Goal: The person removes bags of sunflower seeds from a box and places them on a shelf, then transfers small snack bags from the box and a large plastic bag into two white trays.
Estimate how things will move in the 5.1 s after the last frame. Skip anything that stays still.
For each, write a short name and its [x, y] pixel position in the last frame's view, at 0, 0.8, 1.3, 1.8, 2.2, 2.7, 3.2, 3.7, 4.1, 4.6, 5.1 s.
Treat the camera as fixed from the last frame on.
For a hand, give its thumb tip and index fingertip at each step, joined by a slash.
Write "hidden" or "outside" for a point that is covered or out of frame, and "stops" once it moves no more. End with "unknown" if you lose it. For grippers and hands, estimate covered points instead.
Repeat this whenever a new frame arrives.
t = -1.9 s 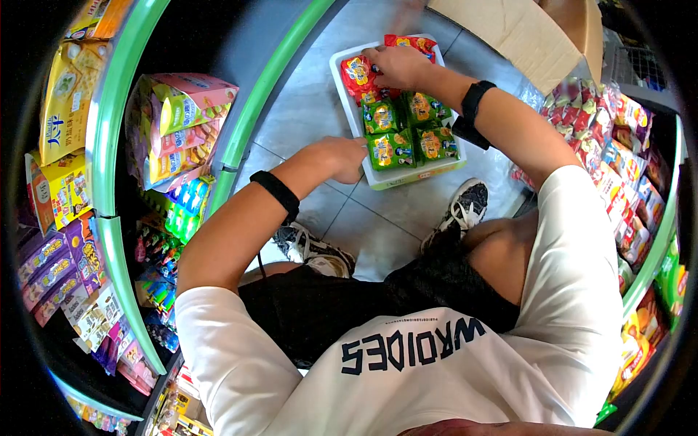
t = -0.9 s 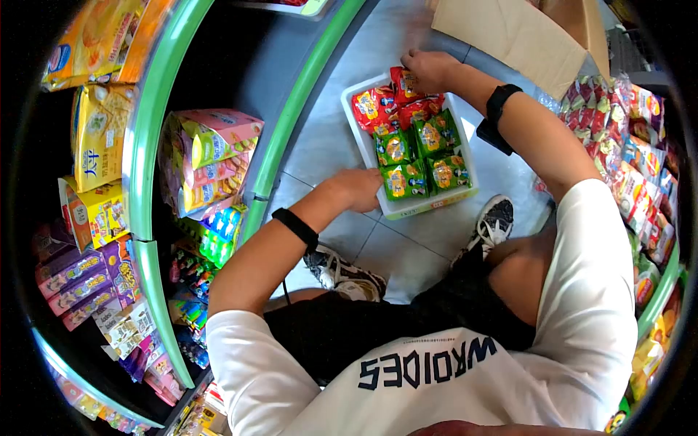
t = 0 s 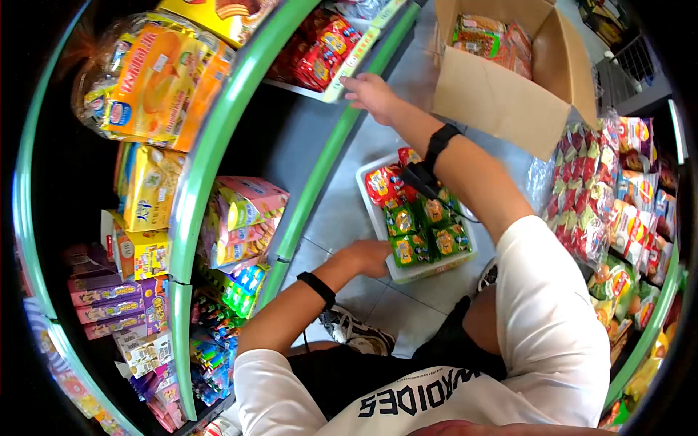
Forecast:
white tray of red snack bags: [318, 52] [314, 68] [311, 95] [323, 112] [323, 119] [325, 91] [320, 60] stops
open cardboard box: [510, 68] [510, 68] [510, 68] [510, 68] [510, 68] [510, 68] [510, 68] [510, 68] [510, 68] [517, 68] [522, 59]
left hand: [385, 270]/[389, 251] [380, 271]/[385, 251] [385, 267]/[390, 249] [381, 260]/[383, 252] [376, 262]/[376, 260] [377, 263]/[379, 257] [386, 264]/[391, 248] [385, 258]/[389, 245] [391, 242]/[393, 232] stops
right hand: [340, 73]/[344, 81] [314, 92]/[320, 92] [337, 118]/[342, 115] [383, 142]/[381, 141] [383, 132]/[382, 135] [349, 94]/[356, 95] [336, 77]/[336, 78] [392, 125]/[390, 123] [433, 169]/[431, 160] [434, 63]/[440, 57] [455, 66]/[471, 61]

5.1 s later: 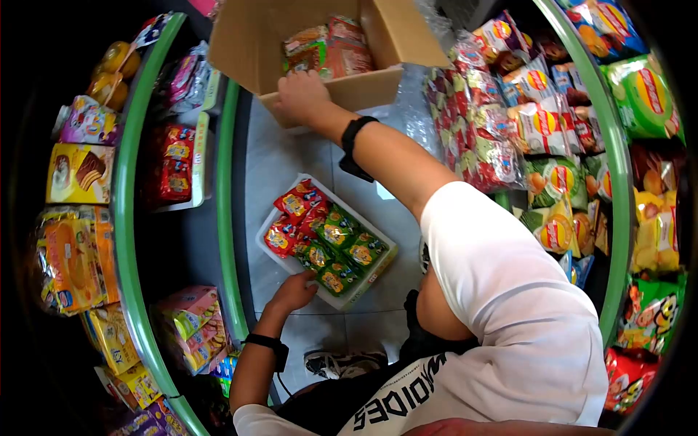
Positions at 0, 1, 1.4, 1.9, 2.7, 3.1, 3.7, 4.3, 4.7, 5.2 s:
white tray with green and red snack bags: [326, 241] [326, 248] [323, 248] [320, 257] [322, 256] [322, 255] [323, 258] [319, 260] [314, 271] [312, 277]
white tray of red snack bags: [178, 162] [178, 162] [178, 162] [178, 162] [178, 162] [178, 162] [178, 162] [178, 165] [180, 159] [221, 180]
open cardboard box: [329, 54] [310, 122] [310, 122] [310, 122] [278, 111] [320, 92] [326, 44] [329, 114] stops
left hand: [315, 284]/[313, 274] [315, 287]/[314, 275] [311, 292]/[312, 281] [310, 298]/[309, 288] [311, 298]/[310, 289] [310, 293]/[311, 286] [310, 293]/[312, 280] [307, 307]/[307, 288] [300, 317]/[301, 303] [295, 301]/[298, 300]
right hand: [276, 103]/[288, 88] [285, 215]/[277, 213] [286, 204]/[277, 203] [284, 213]/[285, 211] [289, 192]/[291, 184] [327, 172]/[333, 164] [324, 116]/[321, 100] [187, 172]/[198, 167] [178, 174]/[189, 164] [260, 177]/[267, 170]

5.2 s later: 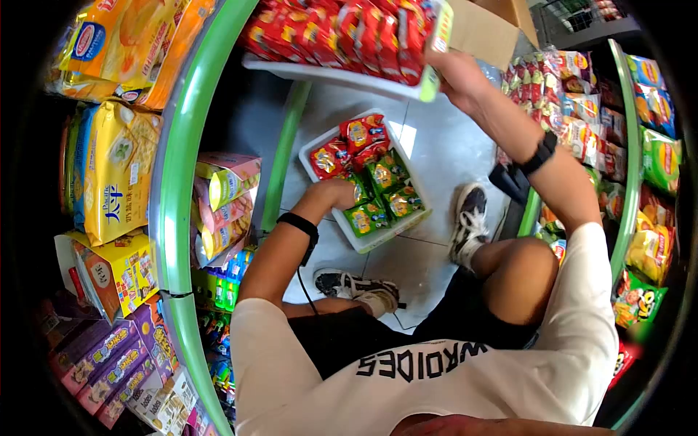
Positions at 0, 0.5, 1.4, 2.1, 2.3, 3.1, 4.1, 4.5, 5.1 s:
white tray with green and red snack bags: [365, 181] [365, 181] [365, 181] [358, 184] [360, 185] [347, 192] [339, 198] stops
white tray of red snack bags: [347, 41] [448, 102] [432, 139] [437, 140] [439, 141] [426, 168] stops
small red snack bag: hidden hidden [421, 79] [421, 79] [421, 79] [421, 79] [468, 92] [454, 122] [434, 126]
left hand: [345, 199]/[343, 201] [341, 216]/[330, 211] [339, 198]/[330, 183] [319, 197]/[308, 196] [322, 196]/[311, 194] [311, 203]/[299, 202] [305, 209]/[289, 200] [305, 207]/[291, 205] [305, 206]/[294, 203]
right hand: [419, 52]/[415, 53] [490, 144]/[487, 138] [448, 214]/[444, 219] [451, 118]/[448, 96] [454, 116]/[451, 95] [463, 118]/[457, 118] [469, 104]/[465, 85] [462, 128]/[453, 112] [439, 132]/[429, 108]

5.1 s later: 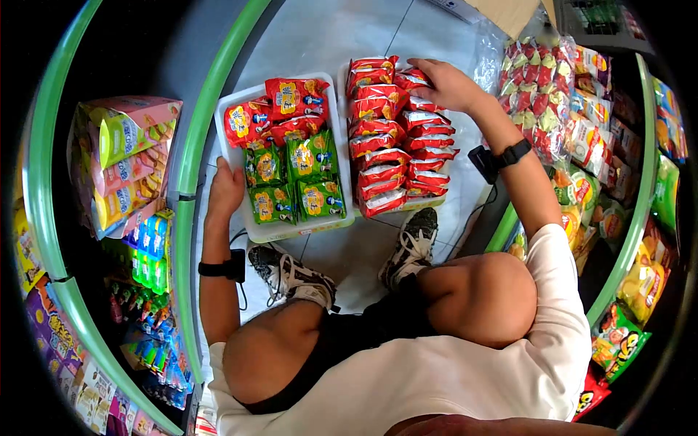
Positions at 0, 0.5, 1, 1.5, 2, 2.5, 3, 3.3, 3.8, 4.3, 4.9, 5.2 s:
white tray with green and red snack bags: [285, 157] [285, 157] [285, 156] [283, 154] [283, 169] [283, 175] stops
bunch of red snack bags: [297, 98] [297, 98] [297, 98] [297, 98] [281, 111] [279, 137] [279, 155] [425, 85] [459, 70] [401, 81] [456, 55] [440, 51]
small stack of red snack bags: [248, 122] [248, 122] [248, 122] [248, 122] [248, 122] [251, 133] [248, 147] [281, 121] [376, 64] [360, 58] [381, 67] [372, 69]
left hand: [237, 164]/[227, 160] [239, 164]/[229, 159] [239, 161]/[229, 158] [234, 158]/[223, 148] [235, 175]/[220, 161] [247, 147]/[222, 125] [252, 155]/[237, 143] [276, 128]/[252, 92] [385, 65]/[376, 50] [377, 60]/[378, 50] [384, 82]/[380, 41] [379, 88]/[378, 52]
right hand: [420, 89]/[411, 57] [417, 77]/[403, 38] [389, 77]/[404, 42] [368, 99]/[361, 63] [294, 121]/[284, 84] [282, 141]/[282, 121] [301, 158]/[288, 135] [431, 76]/[423, 65] [475, 62]/[462, 50] [403, 85]/[394, 65] [464, 46]/[452, 30] [453, 55]/[446, 41]

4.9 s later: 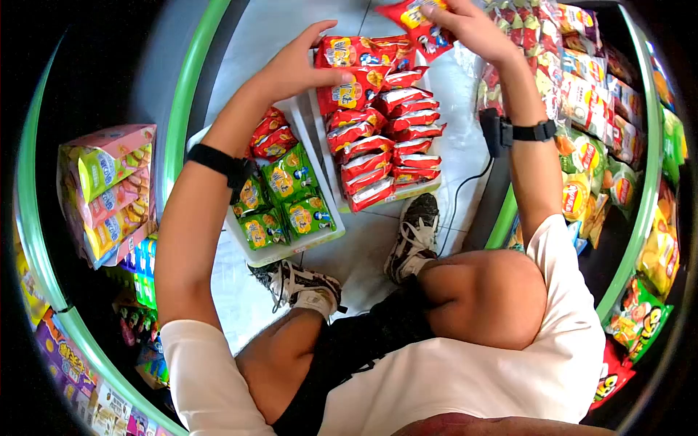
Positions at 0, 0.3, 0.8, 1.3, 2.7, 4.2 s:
bunch of red snack bags: [420, 24] [405, 25] [382, 30] [392, 51] [383, 50] [380, 54]
left hand: [346, 67]/[337, 26] [343, 75]/[338, 39] [342, 78]/[333, 44] [341, 78]/[333, 44] [344, 79]/[335, 49] [348, 80]/[340, 50]
right hand: [424, 12]/outside [418, 25]/[409, 13] [397, 36]/[381, 17] [406, 60]/[392, 35] [387, 49]/[379, 40] [398, 62]/[384, 45]

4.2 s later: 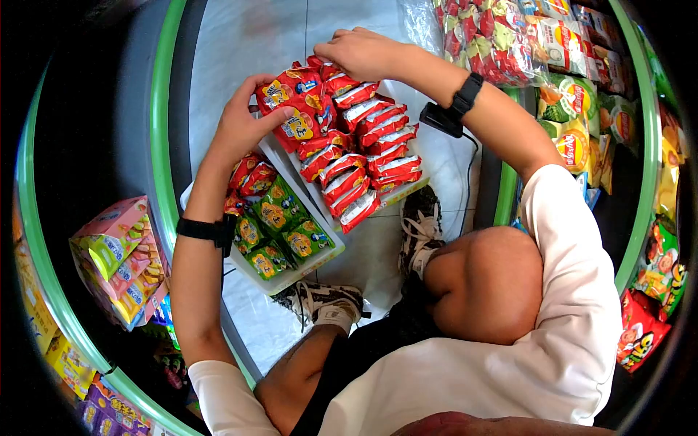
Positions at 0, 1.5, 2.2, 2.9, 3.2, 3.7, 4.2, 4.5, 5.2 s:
small stack of red snack bags: [289, 90] [294, 108] [293, 104] [282, 79] [277, 76] [266, 77] [273, 62] [279, 49] [348, 32]
handful of red snack bags: [253, 175] [253, 175] [253, 172] [314, 122] [303, 105] [322, 122] [318, 128] [318, 127] [309, 129]
left hand: [292, 107]/[277, 80] [237, 177]/[222, 159] [255, 185]/[239, 165] [315, 148]/[297, 83] [320, 155]/[311, 87] [343, 143]/[312, 77] [336, 138]/[303, 73] [333, 149]/[302, 70] [317, 160]/[253, 99]
right hand: [343, 67]/[323, 55] [311, 113]/[286, 72] [313, 107]/[288, 72] [297, 79]/[268, 62] [285, 74]/[267, 64] [272, 70]/[269, 59] [280, 50]/[267, 42] [290, 39]/[277, 29] [356, 16]/[350, 21]

